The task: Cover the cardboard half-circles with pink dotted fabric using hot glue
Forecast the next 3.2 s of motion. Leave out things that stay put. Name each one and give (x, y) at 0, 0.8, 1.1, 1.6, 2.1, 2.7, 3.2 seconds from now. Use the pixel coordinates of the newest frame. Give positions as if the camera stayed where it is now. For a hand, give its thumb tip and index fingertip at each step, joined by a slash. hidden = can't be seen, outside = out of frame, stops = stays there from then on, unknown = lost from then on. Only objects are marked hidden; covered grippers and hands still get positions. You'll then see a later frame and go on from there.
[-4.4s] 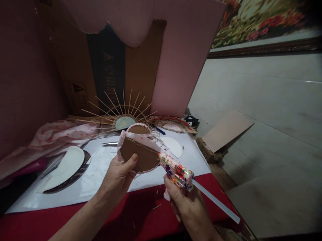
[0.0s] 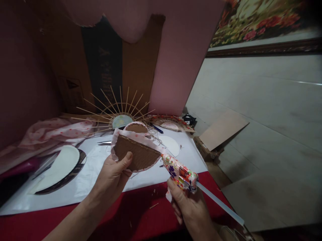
right hand: (167, 179)/(176, 203) (167, 179)/(172, 199) (168, 179)/(173, 201) (170, 185)/(170, 195) (167, 180)/(169, 195) (168, 179)/(173, 199) (168, 180)/(173, 198)

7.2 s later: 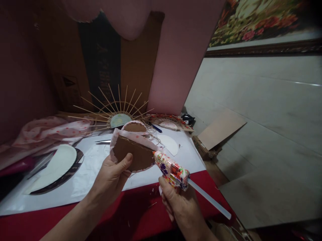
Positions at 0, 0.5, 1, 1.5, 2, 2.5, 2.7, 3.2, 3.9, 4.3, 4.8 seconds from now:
cardboard half-circle with pink dotted fabric: (134, 151) (133, 151) (128, 147) (126, 146) (142, 159) (144, 165) (140, 162) (145, 161) (141, 164) stops
floral-patterned hot glue gun: hidden (176, 171) (190, 152) (171, 153) hidden hidden hidden hidden (175, 159) stops
left hand: (135, 150)/(134, 141) (131, 148)/(127, 132) (125, 147)/(121, 131) (123, 145)/(121, 130) (137, 157)/(140, 143) (143, 160)/(146, 148) (143, 162)/(148, 152) (137, 157)/(142, 145) (133, 152)/(137, 146) (132, 152)/(134, 143) (134, 154)/(139, 147)

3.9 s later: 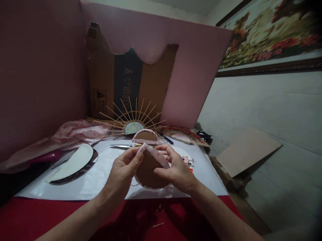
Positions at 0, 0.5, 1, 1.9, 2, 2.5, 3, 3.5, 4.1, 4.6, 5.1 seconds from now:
cardboard half-circle with pink dotted fabric: (151, 167) (150, 166) (150, 167) (153, 181) (153, 181) (152, 183) (152, 183) (150, 186) (148, 187) (151, 196) (152, 191)
left hand: (144, 151)/(148, 147) (143, 151)/(146, 143) (145, 154)/(150, 148) (153, 160)/(157, 153) (152, 160)/(157, 153) (152, 161)/(158, 154) (152, 161)/(157, 154) (153, 162)/(158, 155) (151, 160)/(157, 155) (156, 170)/(163, 172) (155, 166)/(161, 161)
right hand: (156, 172)/(155, 152) (156, 170)/(157, 149) (154, 172)/(155, 150) (155, 156)/(153, 155) (156, 155)/(154, 155) (156, 157)/(155, 157) (155, 156)/(155, 158) (157, 166)/(151, 161) (159, 169)/(153, 163) (149, 159)/(156, 166) (159, 151)/(155, 161)

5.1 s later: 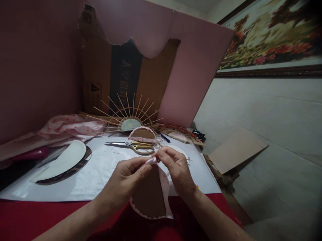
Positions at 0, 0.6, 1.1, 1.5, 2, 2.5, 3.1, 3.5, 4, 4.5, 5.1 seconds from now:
cardboard half-circle with pink dotted fabric: (150, 191) (150, 192) (151, 192) (150, 183) (150, 182) (147, 180) (145, 182) (149, 188) (147, 177) (140, 168) (146, 174)
left hand: (154, 166)/(160, 160) (154, 164)/(161, 158) (152, 162)/(158, 157) (146, 153)/(152, 151) (147, 155)/(152, 154) (147, 154)/(150, 156) (147, 153)/(150, 159) (149, 158)/(154, 156) (142, 150)/(146, 151) (136, 145)/(140, 145) (141, 150)/(145, 151)
right hand: (158, 150)/(153, 160) (160, 150)/(154, 161) (156, 155)/(151, 159) (155, 157)/(152, 159) (157, 160)/(155, 163) (155, 164)/(148, 163) (156, 177)/(148, 176) (148, 158)/(152, 167) (159, 148)/(154, 164) (152, 167)/(148, 166) (152, 156)/(154, 170)

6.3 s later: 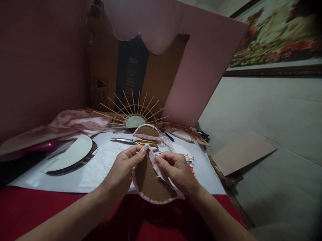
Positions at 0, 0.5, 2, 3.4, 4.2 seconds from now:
cardboard half-circle with pink dotted fabric: (153, 179) (153, 177) (153, 156) (154, 157) (149, 150)
left hand: (150, 149)/(150, 155) (152, 152)/(151, 155) (156, 157)/(158, 147) (158, 159)/(158, 152) (151, 152)/(152, 144)
right hand: (155, 156)/(157, 168) (156, 155)/(162, 171) (166, 149)/(165, 164) (166, 147)/(163, 167) (169, 149)/(171, 163)

